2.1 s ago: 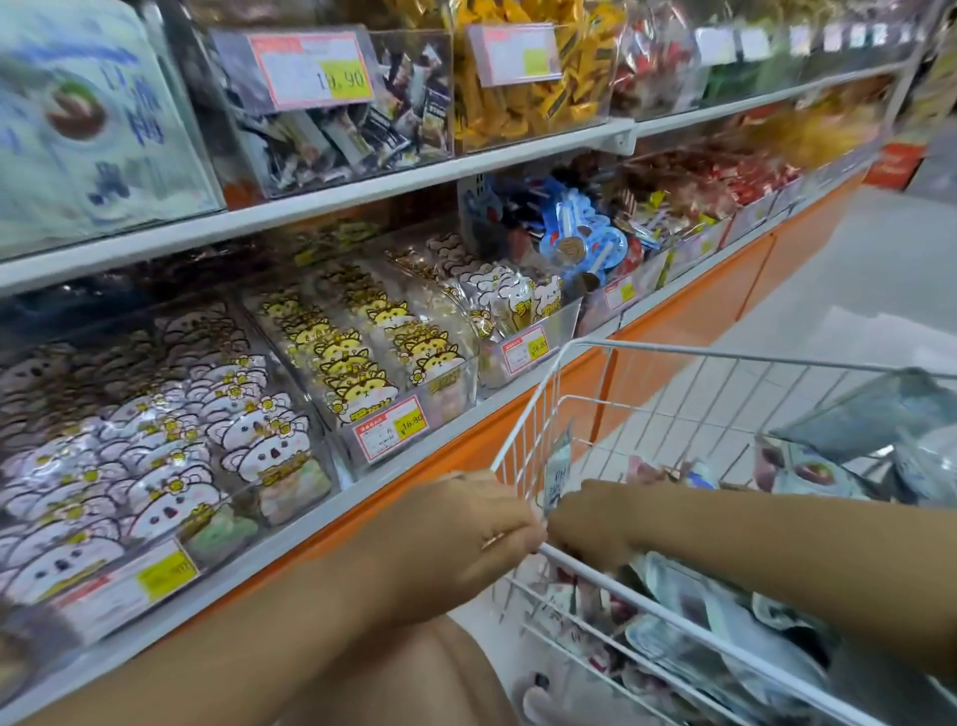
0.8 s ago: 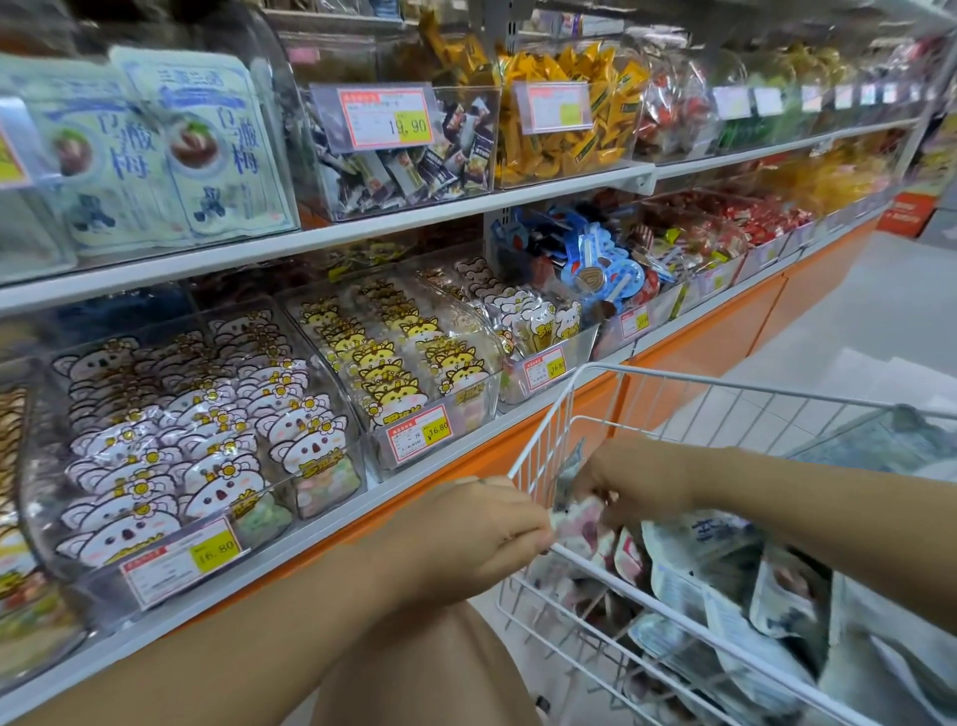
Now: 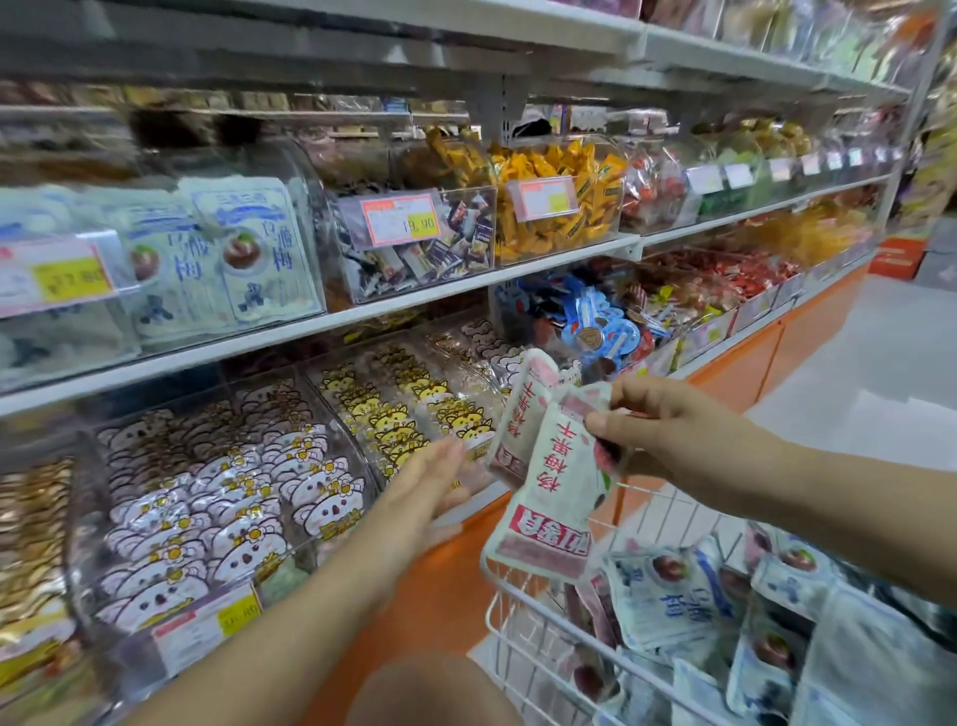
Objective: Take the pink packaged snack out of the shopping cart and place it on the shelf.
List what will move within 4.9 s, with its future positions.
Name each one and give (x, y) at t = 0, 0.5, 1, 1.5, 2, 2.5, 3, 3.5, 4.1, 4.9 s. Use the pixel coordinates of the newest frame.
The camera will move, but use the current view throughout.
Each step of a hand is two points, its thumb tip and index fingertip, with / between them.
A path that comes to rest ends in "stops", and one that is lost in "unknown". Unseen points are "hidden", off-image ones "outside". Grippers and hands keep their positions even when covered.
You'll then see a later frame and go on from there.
bunch of pink bayberry snack packets: (550, 472) (493, 430) (491, 460) (514, 421) (501, 405) (496, 434) (475, 421) (481, 438) (466, 438) (481, 474)
left hand: (472, 446)/(471, 445) (503, 446)/(494, 413) (494, 479)/(496, 426) (463, 405)/(437, 385) (452, 430)/(444, 409) (506, 424)/(485, 406) (480, 424)/(462, 407) (492, 431)/(470, 417) (501, 443)/(474, 409) (488, 479)/(463, 446)
right hand: (583, 429)/(591, 442) (550, 398)/(560, 418) (507, 512)/(487, 361) (516, 451)/(519, 405) (553, 397)/(540, 381) (498, 437)/(481, 426) (488, 492)/(489, 426) (491, 466)/(489, 406) (487, 440)/(473, 387) (621, 608)/(610, 603)

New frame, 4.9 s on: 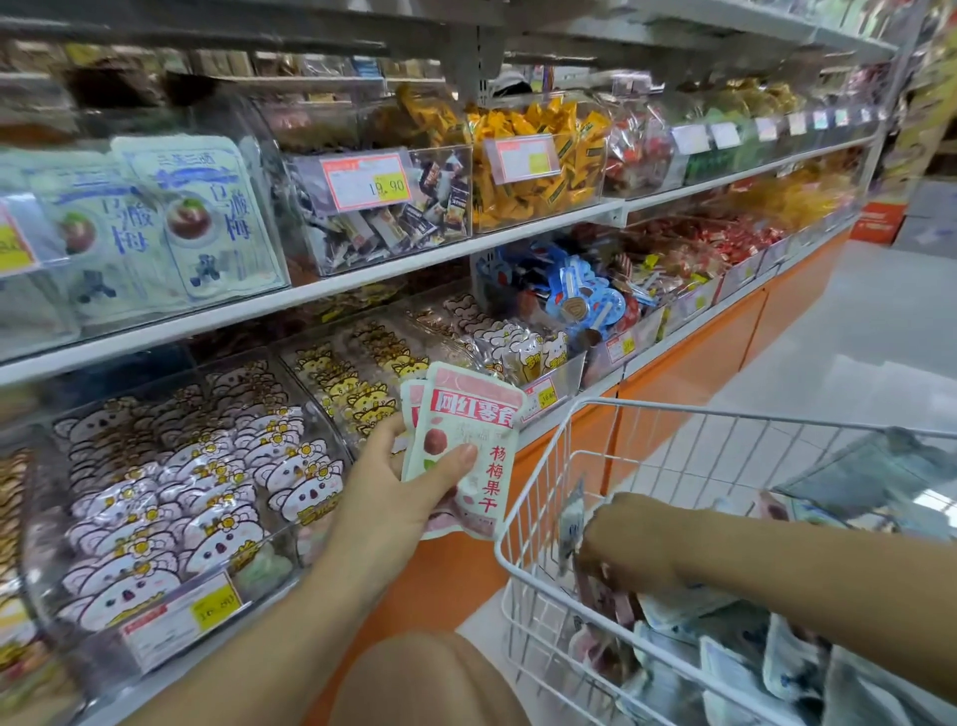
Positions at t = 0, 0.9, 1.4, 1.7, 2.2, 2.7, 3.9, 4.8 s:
bunch of pink bayberry snack packets: (464, 452) (240, 492) outside outside outside outside outside outside
left hand: (470, 456)/(444, 423) (142, 456)/(177, 448) outside outside outside outside outside outside
right hand: (610, 578)/(599, 574) (261, 388)/(262, 405) outside outside outside outside outside outside

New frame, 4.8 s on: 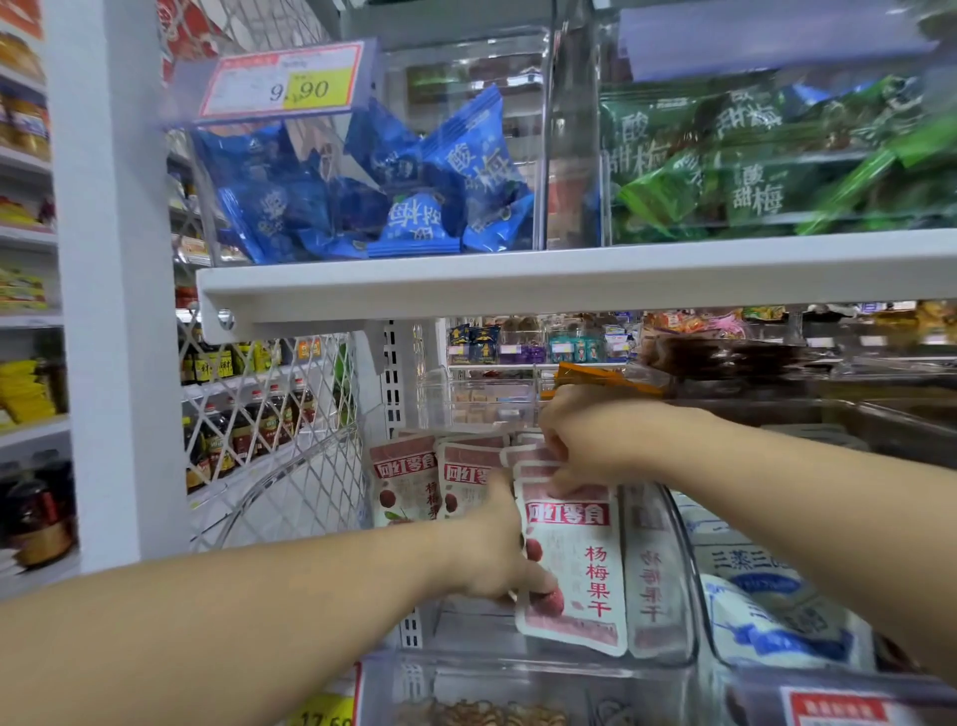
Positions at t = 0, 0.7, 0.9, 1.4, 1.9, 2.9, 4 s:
bunch of pink bayberry snack packets: (570, 560) (562, 549) (562, 549) (559, 553) (571, 555) (562, 559) (648, 644)
left hand: (553, 591)/(513, 493) (547, 574)/(496, 498) (550, 574)/(526, 538) (549, 582)/(538, 562) (558, 565)/(546, 553) (547, 591)/(550, 569) (711, 628)/(729, 535)
right hand: (548, 502)/(565, 470) (562, 513)/(539, 446) (560, 511)/(535, 445) (561, 506)/(535, 440) (556, 501)/(549, 479) (559, 488)/(552, 478) (744, 631)/(706, 570)

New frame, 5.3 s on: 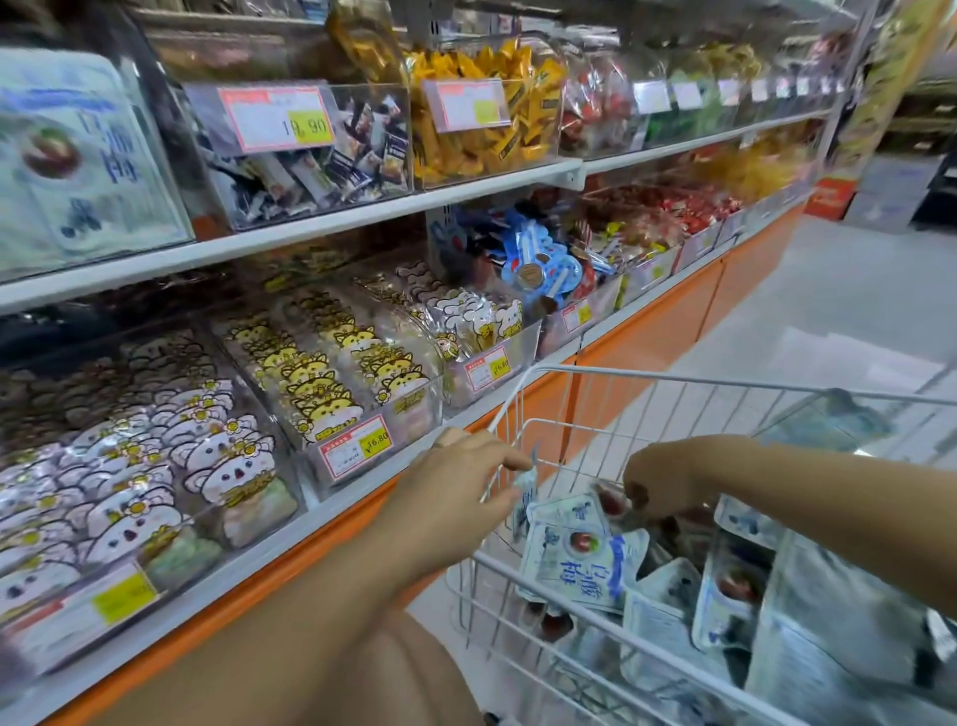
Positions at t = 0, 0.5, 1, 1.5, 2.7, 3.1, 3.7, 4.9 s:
bunch of pink bayberry snack packets: hidden hidden (564, 419) (500, 371) (469, 453) (472, 466) (497, 481) (448, 456)
left hand: (524, 483)/(534, 464) (523, 482)/(534, 466) (497, 438)/(485, 389) (428, 409)/(439, 410) (427, 460)/(431, 429) (446, 435)/(489, 436) (497, 521)/(498, 450) (456, 453)/(439, 418)
right hand: (631, 532)/(665, 516) (660, 506)/(666, 504) (563, 397)/(565, 380) (528, 359)/(537, 331) (496, 429)/(519, 394) (450, 427)/(466, 392) (456, 452)/(466, 410) (653, 494)/(651, 484)

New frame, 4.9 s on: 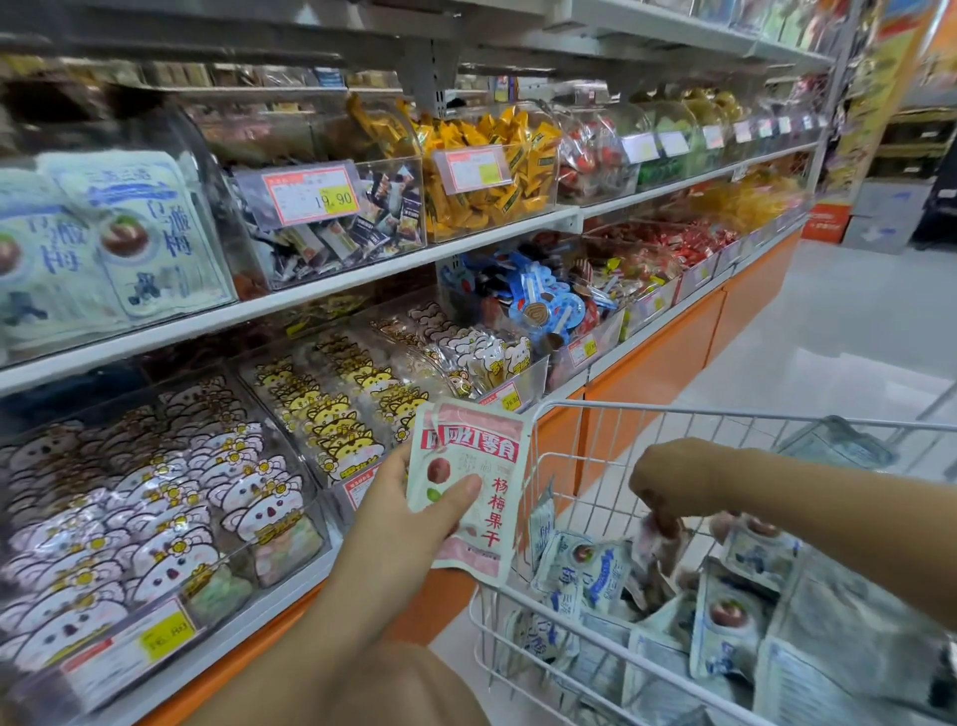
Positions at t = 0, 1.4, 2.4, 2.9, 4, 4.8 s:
bunch of pink bayberry snack packets: (467, 488) outside outside outside outside outside
left hand: (474, 484)/(457, 452) outside outside outside outside outside
right hand: (665, 521)/(662, 510) outside outside outside outside outside

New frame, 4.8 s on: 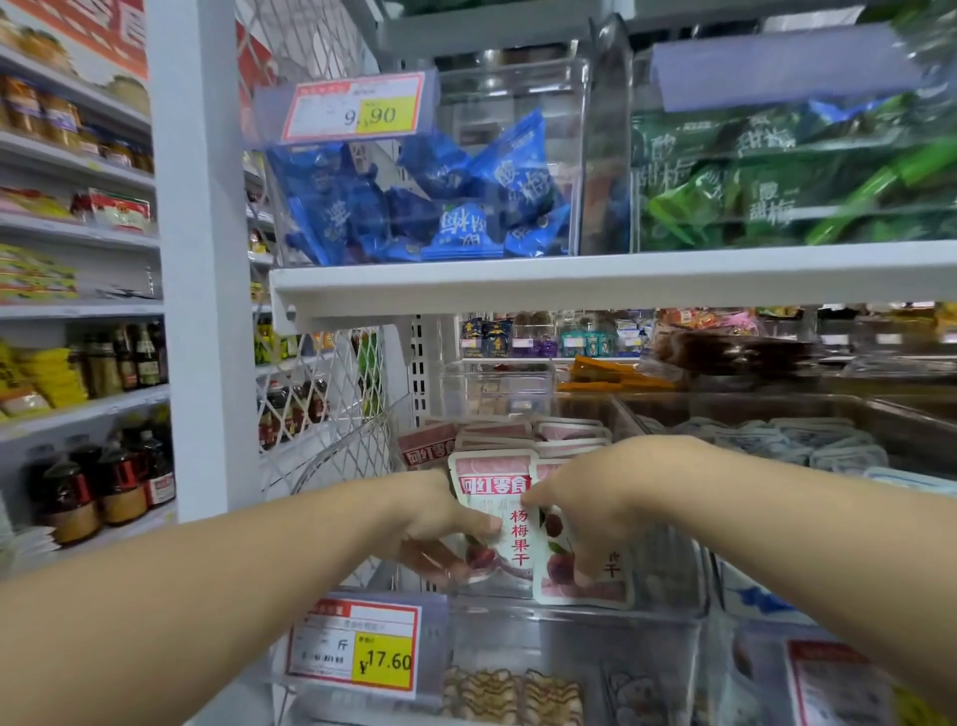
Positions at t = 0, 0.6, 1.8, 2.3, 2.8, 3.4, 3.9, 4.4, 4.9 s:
left hand: (504, 532)/(495, 534) (621, 544)/(634, 473) unknown
right hand: (579, 584)/(530, 509) (697, 656)/(644, 580) unknown

